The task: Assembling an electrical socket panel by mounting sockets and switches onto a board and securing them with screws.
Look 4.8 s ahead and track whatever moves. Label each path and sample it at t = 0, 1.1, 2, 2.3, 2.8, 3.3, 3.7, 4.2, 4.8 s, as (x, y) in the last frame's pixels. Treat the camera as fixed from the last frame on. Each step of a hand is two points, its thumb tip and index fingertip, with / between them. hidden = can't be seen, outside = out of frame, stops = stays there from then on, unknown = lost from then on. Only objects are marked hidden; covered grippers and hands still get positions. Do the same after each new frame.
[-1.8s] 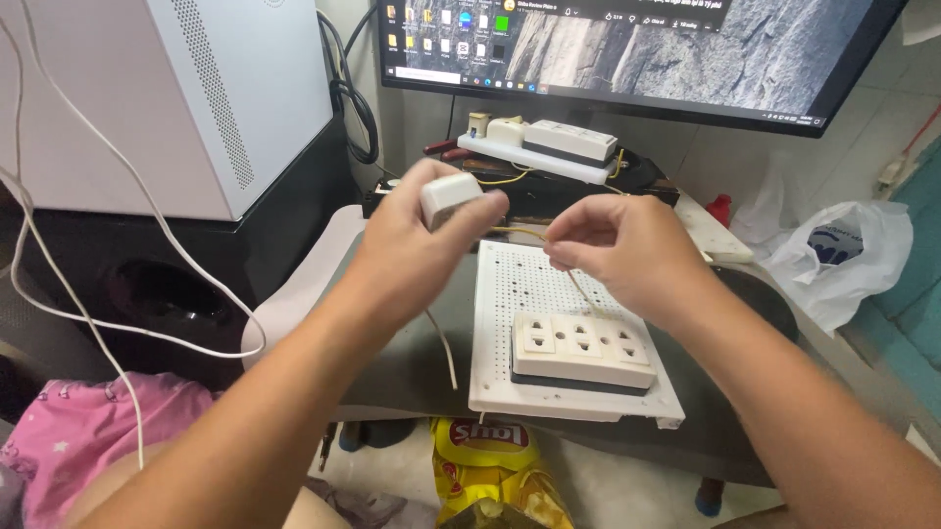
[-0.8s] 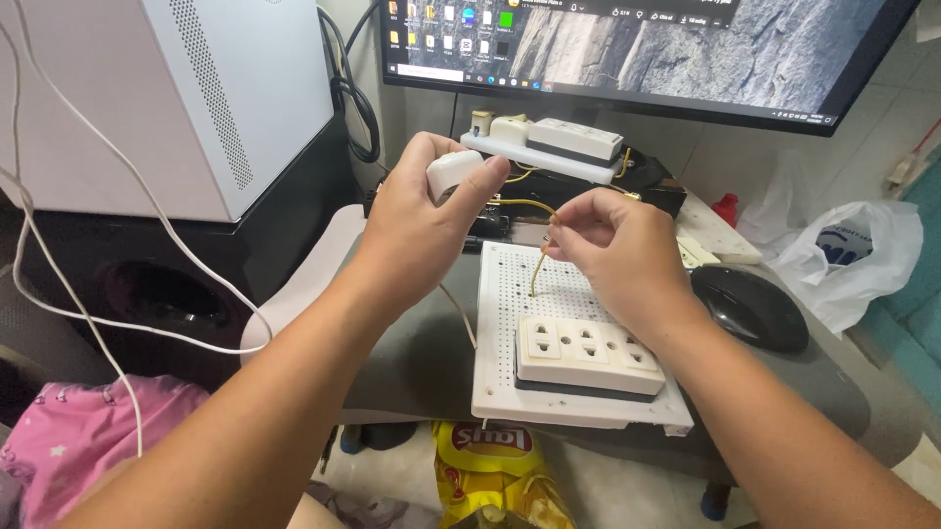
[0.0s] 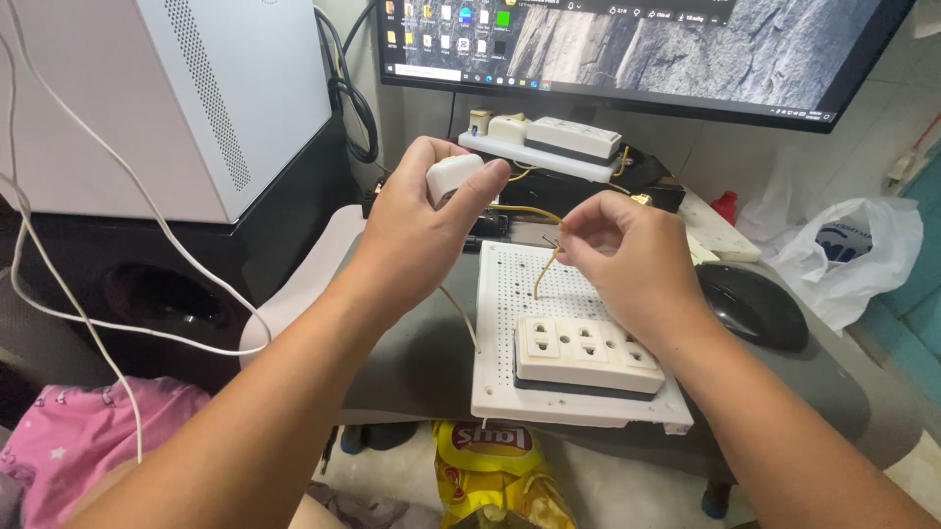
white switch with green rocker and wire leads: (454, 176) (471, 161) (508, 144) (553, 227) (529, 292) (513, 231) (478, 250) (475, 239) (494, 244)
white perforated board with triple socket: (575, 338) (573, 337) (598, 325) (592, 339) (577, 357) (591, 356) stops
left hand: (502, 167)/(476, 183) (511, 164)/(489, 154) (546, 179)/(539, 148) (592, 272)/(568, 217) (558, 331)/(543, 282) (548, 242)/(510, 210) (511, 233)/(470, 234) (503, 218)/(475, 237) (528, 240)/(486, 224)
right hand: (560, 238)/(560, 239) (544, 418)/(561, 277) (583, 444)/(593, 333) (577, 446)/(600, 340) (565, 437)/(582, 349) (590, 320)/(566, 287) (567, 300)/(559, 291) (567, 313)/(558, 304) (568, 317)/(566, 305)

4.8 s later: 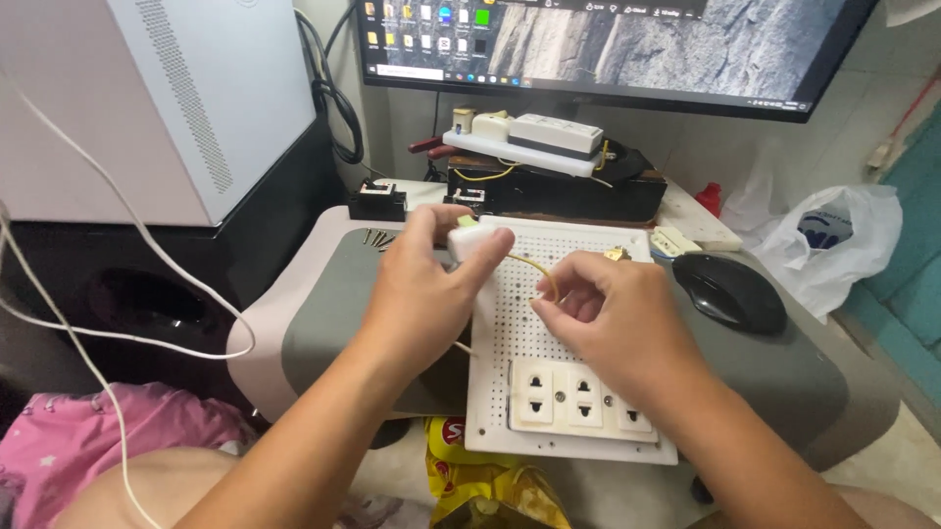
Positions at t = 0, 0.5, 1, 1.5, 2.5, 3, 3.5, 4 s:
white switch with green rocker and wire leads: (472, 238) (450, 222) (487, 251) (535, 273) (570, 257) (590, 241) (594, 242) (598, 245)
left hand: (503, 232)/(465, 219) (487, 252)/(460, 198) (517, 286)/(498, 231) (553, 310)/(524, 262) (502, 314)/(486, 319) (513, 283)/(506, 295) (515, 244)/(510, 251) (532, 280)/(522, 284)
right hand: (547, 308)/(545, 296) (536, 313)/(534, 302) (529, 308)/(531, 303) (542, 307)/(533, 258) (555, 265)/(553, 261) (579, 254)/(571, 241) (583, 252)/(578, 239) (584, 252)/(579, 237)

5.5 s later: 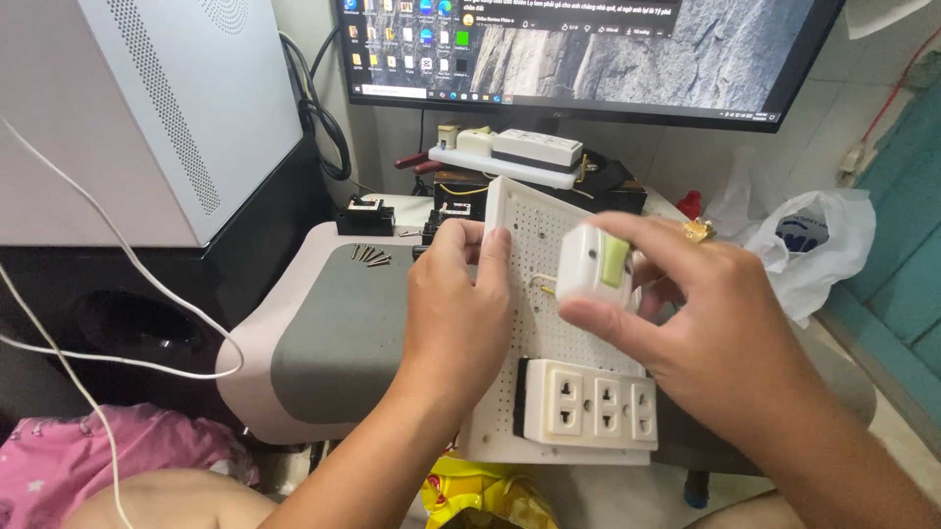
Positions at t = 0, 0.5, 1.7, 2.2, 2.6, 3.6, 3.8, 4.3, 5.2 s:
white switch with green rocker and wire leads: (595, 266) (582, 249) (588, 215) (592, 248) (603, 232) (598, 244) (587, 249) (608, 253) (625, 265)
white perforated board with triple socket: (563, 326) (561, 329) (598, 328) (594, 333) (591, 322) (590, 329) (569, 318) (585, 330) (585, 316)
left hand: (496, 231)/(505, 253) (488, 249)/(498, 264) (496, 231)/(511, 246) (500, 232)/(512, 248) (501, 219)/(512, 232) (508, 227)/(516, 236) (500, 222)/(508, 230) (515, 221)/(524, 233) (529, 210)/(529, 210)
right hand: (569, 311)/(589, 230) (554, 302)/(560, 236) (564, 272)/(586, 172) (560, 311)/(580, 220) (575, 290)/(603, 199) (575, 312)/(587, 220) (569, 313)/(583, 224) (578, 308)/(607, 222) (596, 322)/(610, 233)

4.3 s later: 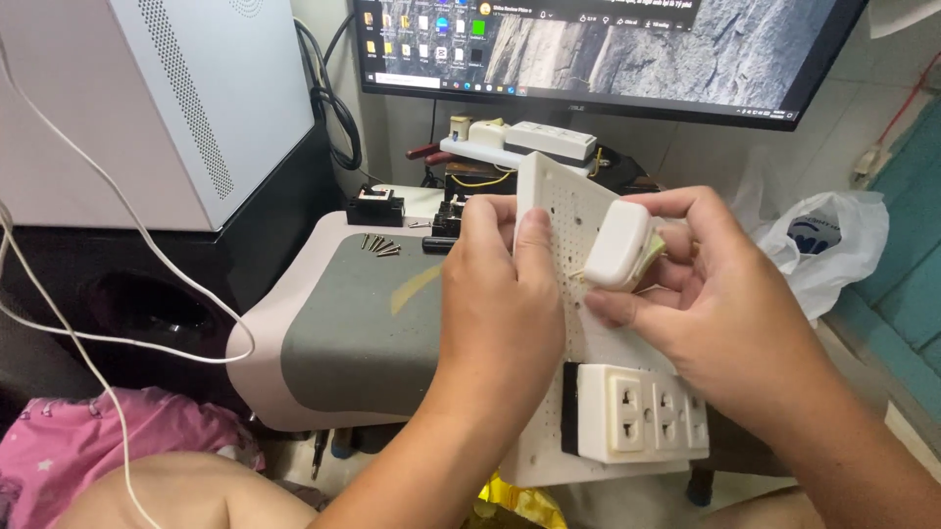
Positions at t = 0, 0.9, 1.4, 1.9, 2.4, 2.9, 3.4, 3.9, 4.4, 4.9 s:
white switch with green rocker and wire leads: (623, 247) (641, 260) (618, 263) (576, 284) (543, 314) (539, 323) (537, 331) (541, 330) (535, 331) (547, 298)
white perforated board with triple socket: (600, 323) (601, 309) (605, 318) (614, 350) (578, 372) (575, 371) (579, 374) (582, 376) (580, 372) (535, 364)
left hand: (531, 212)/(539, 225) (546, 200)/(545, 201) (557, 210)/(553, 209) (507, 256)/(501, 218) (488, 293)/(491, 253) (540, 358)/(534, 297) (545, 370)/(523, 316) (544, 366)/(528, 310) (488, 323)/(491, 299) (523, 246)/(545, 249)
right hand: (592, 302)/(623, 216) (611, 316)/(625, 226) (614, 315)/(601, 240) (564, 339)/(559, 243) (525, 361)/(532, 286) (542, 360)/(532, 291) (545, 367)/(538, 312) (542, 358)/(532, 299) (541, 364)/(540, 303) (536, 346)/(567, 282)

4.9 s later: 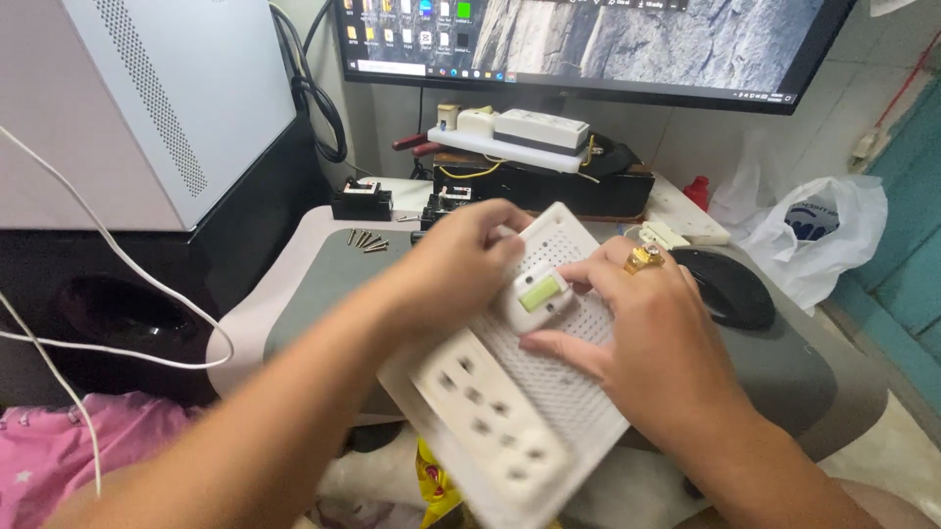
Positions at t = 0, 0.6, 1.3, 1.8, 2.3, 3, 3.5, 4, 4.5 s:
white switch with green rocker and wire leads: (538, 295) (543, 226) (571, 214) (575, 213) (581, 215) (654, 175) (622, 252) (613, 235) (608, 230)
white perforated board with triple socket: (526, 364) (551, 315) (677, 313) (694, 316) (639, 281) (644, 205) (614, 250) (602, 248) (585, 250)
left hand: (512, 242)/(535, 244) (541, 183)/(568, 198) (583, 223)/(563, 183) (586, 247)/(554, 235) (587, 247)/(549, 225) (616, 194)/(645, 149) (591, 261)/(604, 217) (579, 246)/(578, 209) (579, 252)/(579, 202)
right hand: (527, 345)/(559, 278) (658, 248)/(703, 172) (750, 286)/(626, 207) (742, 313)/(673, 246) (650, 319)/(655, 268) (703, 234)/(711, 223) (640, 251)/(708, 115) (614, 279)/(649, 164) (594, 265)/(631, 200)

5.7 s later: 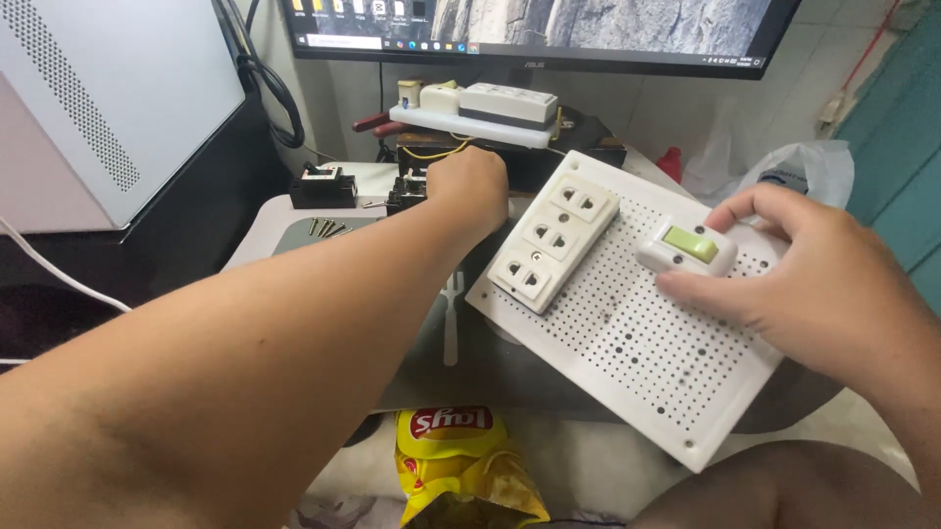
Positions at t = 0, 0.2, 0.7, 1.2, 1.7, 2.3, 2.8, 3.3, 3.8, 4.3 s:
white switch with green rocker and wire leads: (687, 248) (674, 234) (654, 232) (626, 222) (624, 228) (623, 249) (607, 241) (599, 247) (560, 244) (557, 246)
white perforated board with triple socket: (635, 304) (624, 298) (611, 285) (589, 270) (592, 270) (606, 279) (617, 286) (612, 286) (585, 286) (585, 287)
left hand: (483, 203)/(489, 199) (482, 195)/(493, 197) (497, 188)/(492, 187) (464, 109)/(472, 124) (588, 202)/(595, 205) (614, 213)/(621, 215) (640, 238)/(611, 222) (629, 274)/(587, 230) (580, 269)/(543, 240) (575, 272)/(541, 243)
right hand: (659, 289)/(709, 252) (645, 275)/(696, 242) (633, 274)/(684, 228) (601, 262)/(653, 213) (596, 258)/(650, 208) (643, 251)/(651, 189) (655, 238)/(649, 177) (661, 248)/(646, 184) (638, 256)/(622, 184) (640, 264)/(622, 187)

